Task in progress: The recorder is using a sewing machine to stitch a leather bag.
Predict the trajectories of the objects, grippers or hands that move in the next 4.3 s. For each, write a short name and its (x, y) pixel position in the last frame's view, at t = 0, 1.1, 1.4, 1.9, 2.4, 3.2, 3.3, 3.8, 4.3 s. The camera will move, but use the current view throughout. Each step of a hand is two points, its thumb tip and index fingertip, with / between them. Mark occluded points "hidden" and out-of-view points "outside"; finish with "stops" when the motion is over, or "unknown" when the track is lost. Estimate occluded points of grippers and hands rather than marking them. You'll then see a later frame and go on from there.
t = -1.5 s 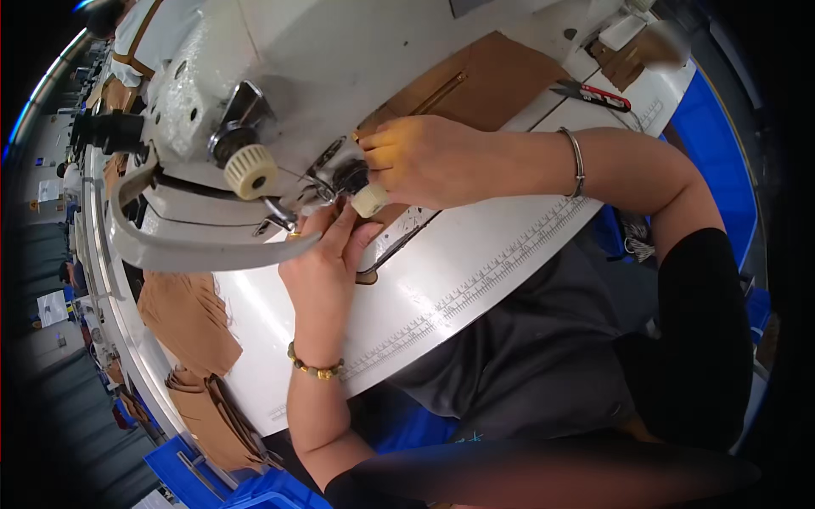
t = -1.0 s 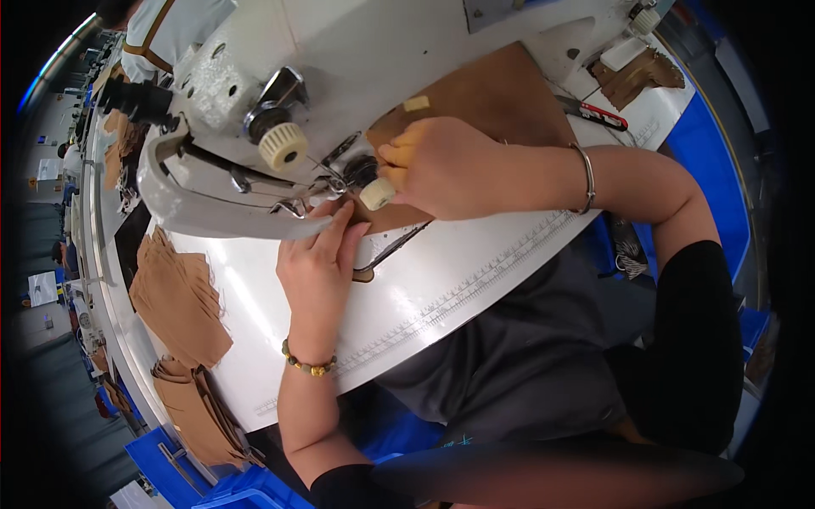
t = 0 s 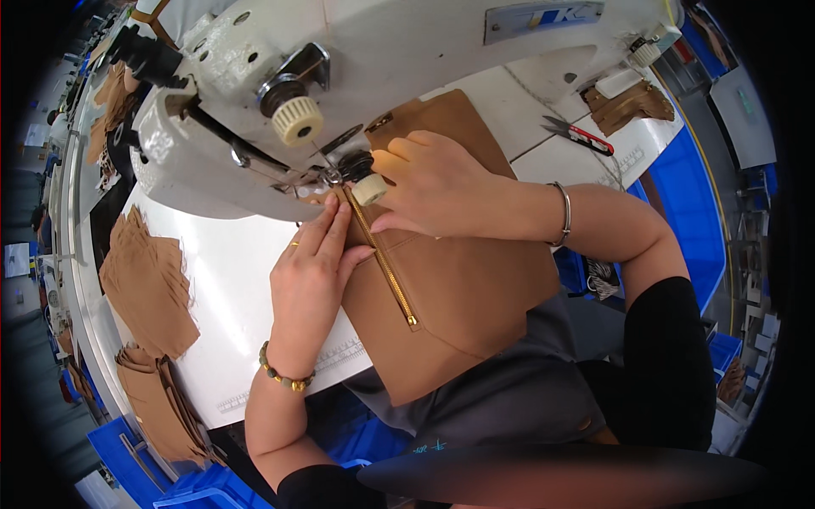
brown leather panel with gold zipper: (439, 255) (432, 238) (434, 240) (434, 243) (435, 244) (430, 234) (428, 235) (422, 228) (423, 228)
left hand: (367, 251)/(342, 204) (383, 260)/(353, 205) (380, 260)/(346, 202) (382, 268)/(343, 205) (382, 263)/(345, 203) (378, 359)/(371, 304) (397, 373)/(386, 318) (406, 316)/(403, 303) (413, 319)/(411, 308)
right hand: (385, 235)/(394, 199) outside/(661, 0) (691, 64)/(677, 44) (409, 275)/(375, 205) (409, 264)/(374, 193) (450, 339)/(412, 320) (451, 337)/(415, 321) (470, 325)/(432, 310) (474, 323)/(435, 312)

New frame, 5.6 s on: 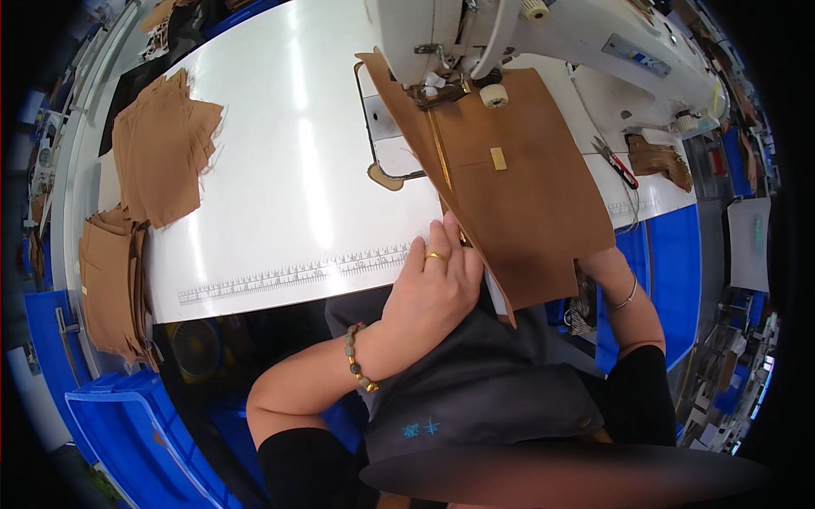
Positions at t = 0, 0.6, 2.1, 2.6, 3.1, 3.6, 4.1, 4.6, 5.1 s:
brown leather panel with gold zipper: (503, 181) (473, 186) (468, 174) (472, 161) (471, 156) (474, 155) (467, 144) (465, 136) (458, 138)
left hand: (456, 266)/(456, 243) (422, 296)/(436, 270) (445, 251)/(427, 165) (433, 200)/(412, 123) (429, 198)/(409, 138) (437, 222)/(426, 160) (430, 200)/(419, 141) (431, 186)/(416, 138) (430, 177)/(417, 129)
right hand: (543, 214)/(543, 190) (467, 277)/(450, 248) (460, 245)/(446, 178) (442, 193)/(438, 134) (447, 203)/(440, 164) (445, 190)/(450, 171) (438, 174)/(435, 147) (442, 166)/(439, 141) (444, 164)/(442, 140)

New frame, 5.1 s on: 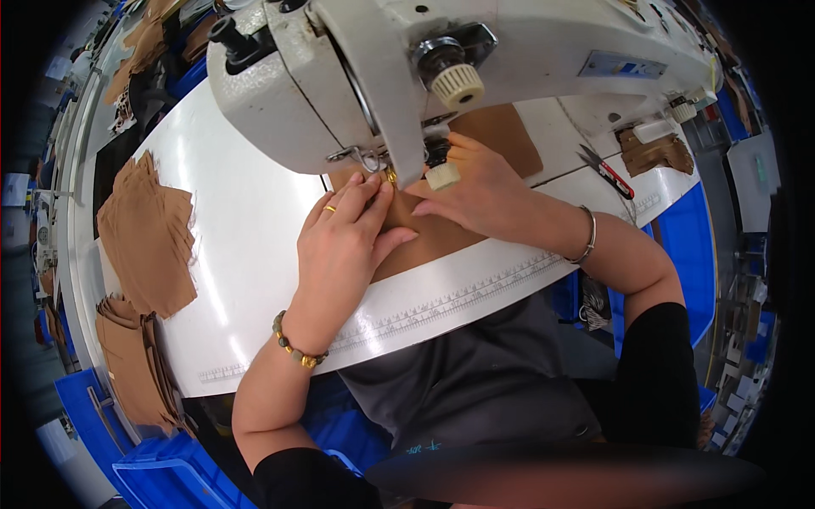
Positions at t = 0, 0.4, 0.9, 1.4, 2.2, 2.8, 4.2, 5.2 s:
brown leather panel with gold zipper: (430, 185) (428, 185) (428, 184) (429, 185) (423, 167) (422, 163) (471, 174) (477, 188)
right hand: (421, 215)/(414, 190) (421, 214)/(408, 183) (425, 185)/(416, 178) (432, 151)/(412, 163) (414, 221)/(401, 187) (408, 213)/(387, 175) (438, 233)/(430, 203) unknown

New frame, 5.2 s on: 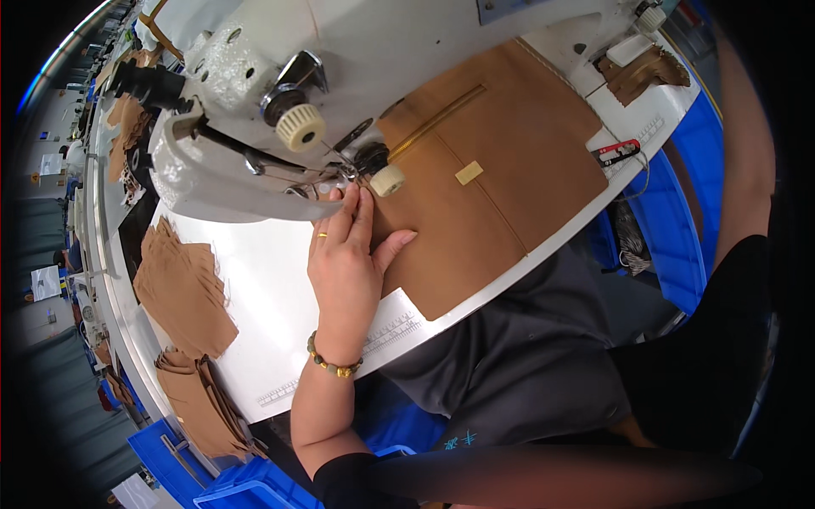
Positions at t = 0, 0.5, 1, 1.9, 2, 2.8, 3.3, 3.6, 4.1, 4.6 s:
brown leather panel with gold zipper: (465, 165) (467, 164) (462, 166) (461, 168) (458, 166) (456, 163) (456, 162) (455, 159) (456, 159) (452, 149)
red and black thread snips: (611, 154) (611, 154) (638, 121) (643, 115) stops
left hand: (405, 233)/(361, 193) (410, 235)/(362, 195) (409, 234)/(362, 194) (403, 230)/(361, 193) (405, 232)/(360, 195) (395, 223)/(356, 188) (392, 221)/(354, 186) (393, 221)/(354, 186) (404, 225)/(356, 193) (397, 218)/(352, 185)

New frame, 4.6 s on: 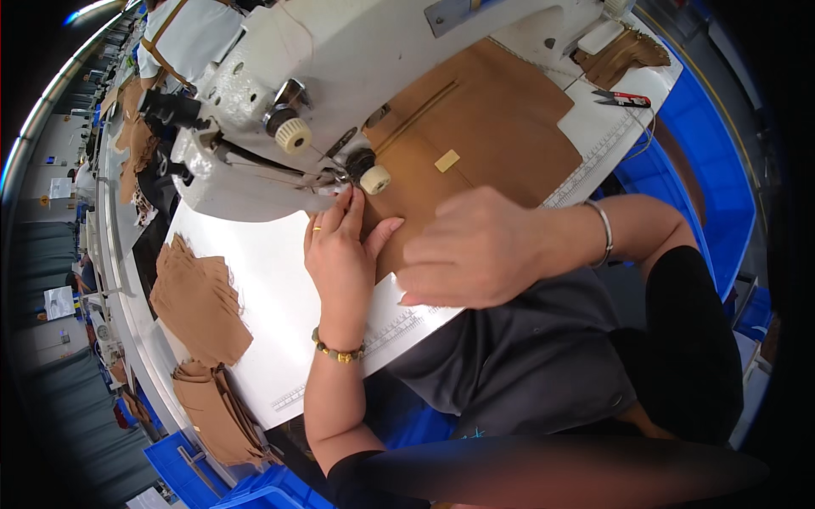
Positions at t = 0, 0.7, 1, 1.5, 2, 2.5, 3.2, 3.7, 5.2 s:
brown leather panel with gold zipper: (443, 153) (448, 151) (444, 151) (491, 251) (481, 252) (478, 253) (479, 254) (650, 171) hidden
red and black thread snips: (623, 99) (623, 99) (623, 99) (612, 97) (456, 197) (406, 187) (576, 82) stops
left hand: (397, 221)/(354, 193) (383, 236)/(351, 188) (398, 231)/(373, 196) (467, 339)/(441, 293) (472, 323)/(450, 295) (475, 322)/(452, 294) (452, 323)/(431, 301) (392, 357)/(358, 333) (390, 315)/(368, 295)
right hand: (412, 298)/(418, 273) (309, 327)/(282, 286) (350, 325)/(322, 302) (624, 107)/(614, 88) (471, 196)/(459, 178) (412, 191)/(410, 181) (497, 144)/(510, 130) (704, 148)/(715, 119) unknown

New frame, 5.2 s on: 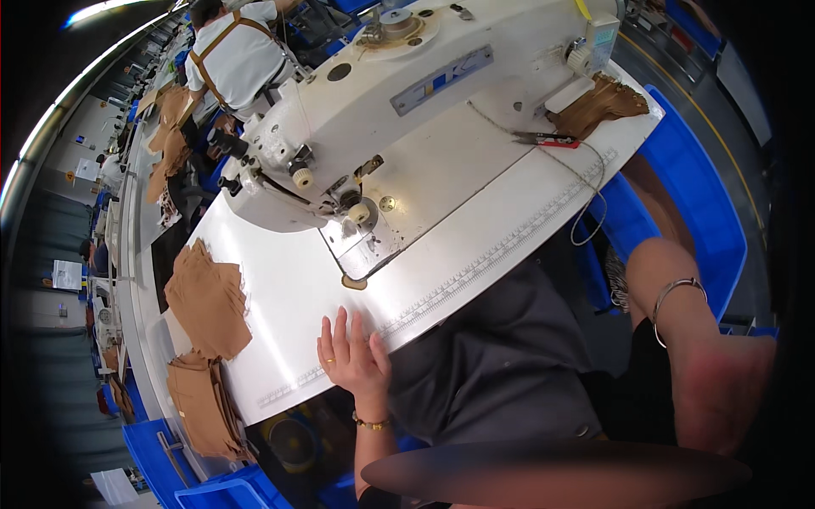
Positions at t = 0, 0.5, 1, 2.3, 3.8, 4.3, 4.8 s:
brown zipper strip with gold teeth: hidden hidden hidden (636, 109) (388, 249) (394, 264) (390, 268)
left hand: (371, 332)/(355, 312) (369, 332)/(356, 313) (363, 334)/(352, 315) (366, 335)/(352, 314) (366, 230)/(359, 232) (353, 248)/(340, 245) (374, 254)/(368, 254)

